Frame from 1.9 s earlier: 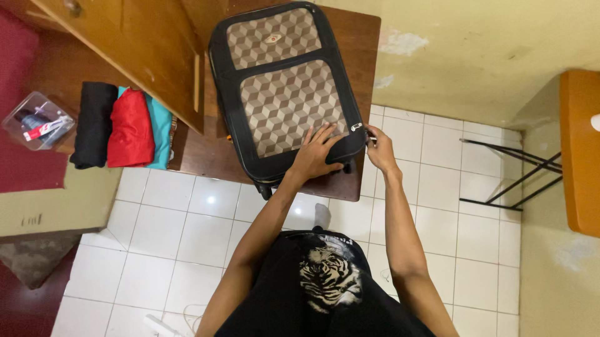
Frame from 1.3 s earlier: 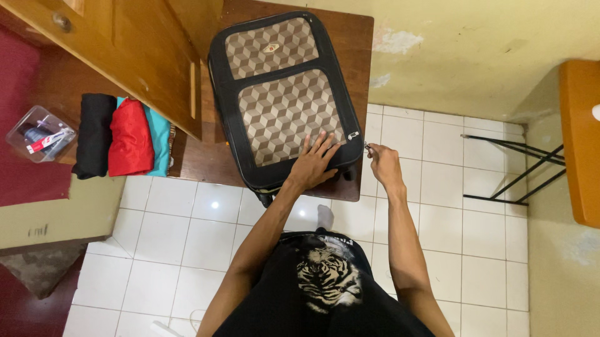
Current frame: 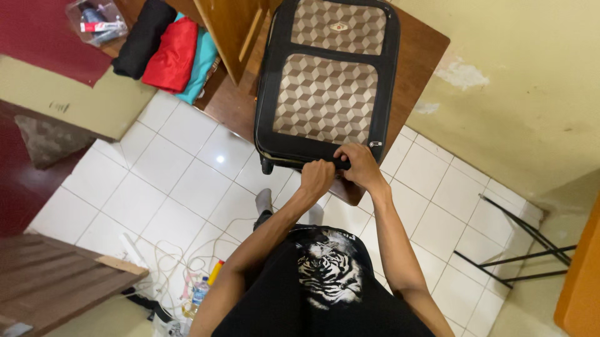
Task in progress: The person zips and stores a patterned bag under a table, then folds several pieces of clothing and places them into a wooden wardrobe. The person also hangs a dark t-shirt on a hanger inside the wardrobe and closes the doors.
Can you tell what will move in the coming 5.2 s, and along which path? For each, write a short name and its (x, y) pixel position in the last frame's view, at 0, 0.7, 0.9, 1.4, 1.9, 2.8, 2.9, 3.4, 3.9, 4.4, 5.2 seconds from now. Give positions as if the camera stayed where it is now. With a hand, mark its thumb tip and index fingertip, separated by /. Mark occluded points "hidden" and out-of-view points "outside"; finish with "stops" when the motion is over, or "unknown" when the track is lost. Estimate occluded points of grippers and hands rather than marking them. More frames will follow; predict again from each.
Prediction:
black suitcase with brown patterned front: (328, 82) (331, 77) (329, 80) (326, 77) (320, 81) (318, 73) (320, 74) (340, 91) (344, 87) (344, 85) (331, 79)
left hand: (332, 170)/(327, 174) (286, 157)/(282, 158) (276, 158)/(273, 158) (250, 141)/(247, 139) (242, 138)/(243, 133) (253, 87)/(255, 85) (260, 77)/(260, 75) (287, 47)/(288, 38) (288, 30)/(280, 26) (278, 43)/(279, 39) outside
right hand: (342, 171)/(338, 156) (337, 165)/(339, 142) (339, 168)/(339, 146) (318, 163)/(324, 134) (266, 157)/(256, 123) (270, 152)/(267, 120) (271, 154)/(269, 123) (286, 62)/(287, 57) (288, 39)/(288, 36) outside outside

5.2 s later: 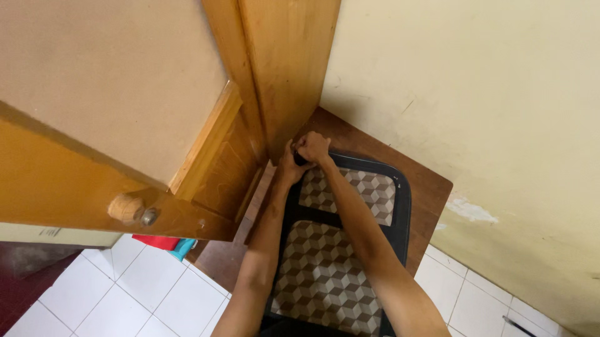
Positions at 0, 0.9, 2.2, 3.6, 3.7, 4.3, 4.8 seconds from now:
black suitcase with brown patterned front: (339, 245) (346, 247) (339, 247) (344, 258) (344, 259) (361, 282) outside
left hand: (316, 165)/(289, 138) (307, 157)/(299, 156) (390, 170)/(382, 166) (318, 192)/(306, 179) (316, 192)/(306, 181) (320, 210)/(313, 193) (296, 289)/(295, 255)
right hand: (297, 146)/(301, 148) (309, 137)/(314, 137) (393, 165)/(396, 173) (423, 218)/(397, 220) (425, 216)/(397, 216) (464, 243)/(427, 223) (490, 326)/(441, 285)

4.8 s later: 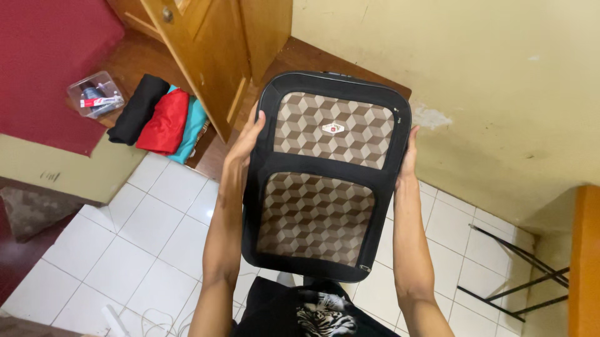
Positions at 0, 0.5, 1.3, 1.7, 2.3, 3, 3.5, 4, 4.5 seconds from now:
black suitcase with brown patterned front: (324, 176) (319, 239) (345, 306) (332, 324) (307, 331) (310, 297) (313, 287) (302, 285) (304, 281)
left hand: (262, 111)/(263, 98) (232, 183)/(255, 176) (272, 281)/(284, 266) (282, 326)/(266, 295) outside/(249, 306) (290, 305)/(266, 274) (300, 288)/(272, 266) (307, 312)/(295, 290) (305, 296)/(293, 281)
right hand: (420, 126)/(387, 117) (433, 207)/(390, 185) (420, 273)/(395, 253) (390, 308)/(385, 280) (349, 329)/(355, 295) (339, 305)/(350, 279) (333, 296)/(348, 274) (314, 298)/(326, 301) (320, 291)/(328, 274)

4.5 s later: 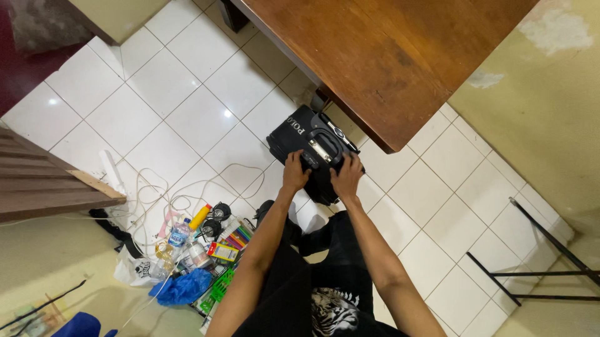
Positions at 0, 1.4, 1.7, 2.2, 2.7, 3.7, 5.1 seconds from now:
black suitcase with brown patterned front: (314, 153) (306, 151) (291, 143) (263, 107) (264, 97) (258, 62) (265, 58)
left hand: (310, 171)/(302, 150) (308, 179)/(296, 154) (281, 167)/(274, 143) (254, 102)/(259, 78) (262, 77)/(264, 79) (229, 43)/(226, 6) (263, 50)/(251, 21)
right hand: (329, 169)/(346, 150) (311, 151)/(315, 148) (289, 133)/(295, 130) (270, 98)/(278, 94) (270, 87)/(274, 78) (263, 60)/(259, 67) (274, 46)/(290, 46)

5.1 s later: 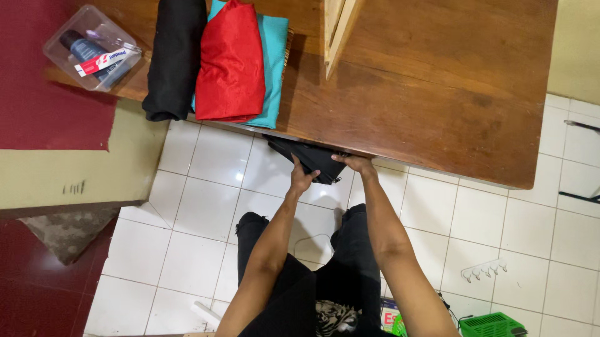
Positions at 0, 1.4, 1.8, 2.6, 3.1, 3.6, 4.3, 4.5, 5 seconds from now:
black suitcase with brown patterned front: (307, 159) (321, 160) (321, 160) (321, 160) (321, 160) (321, 160) hidden hidden hidden
folded red and turquoise clothes: (238, 64) (238, 64) (238, 64) (238, 64) (238, 64) (238, 64) (247, 69) stops
left hand: (321, 168)/(289, 147) (309, 207)/(319, 194) (277, 260)/(263, 267) (255, 258)/(257, 252) (251, 196)/(255, 193) (204, 56)/(204, 41) (202, 12)/(207, 1) (198, 0)/outside (214, 14)/(200, 14)
right hand: (329, 158)/(338, 141) (322, 203)/(337, 188) (314, 263)/(323, 245) (277, 265)/(292, 241) (265, 210)/(278, 185) (245, 65)/(255, 54) (213, 14)/(226, 23) (224, 14)/(238, 24) (210, 2)/(234, 9)

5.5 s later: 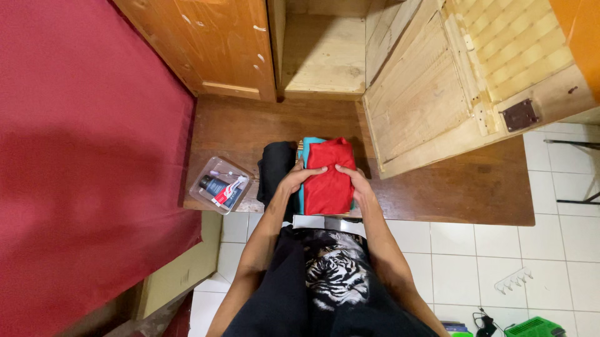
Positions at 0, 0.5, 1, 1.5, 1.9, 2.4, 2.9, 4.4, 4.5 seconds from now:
folded red and turquoise clothes: (328, 176) (330, 155) (325, 163) (307, 173) (299, 157) (319, 92) (317, 42) (316, 54) (316, 54)
left hand: (324, 170)/(319, 154) (323, 149)/(314, 127) (290, 121)/(285, 104) (280, 159)/(292, 153) (271, 149)/(277, 135) (309, 94)/(307, 81) (295, 68)/(301, 41) (290, 174)/(288, 150) (292, 174)/(288, 149)
right hand: (337, 167)/(334, 161) (342, 163)/(342, 146) (335, 165)/(331, 146) (310, 163)/(307, 150) (358, 157)/(327, 149) (329, 94)/(338, 77) (331, 69)/(333, 43) (298, 176)/(316, 155) (303, 179)/(334, 160)

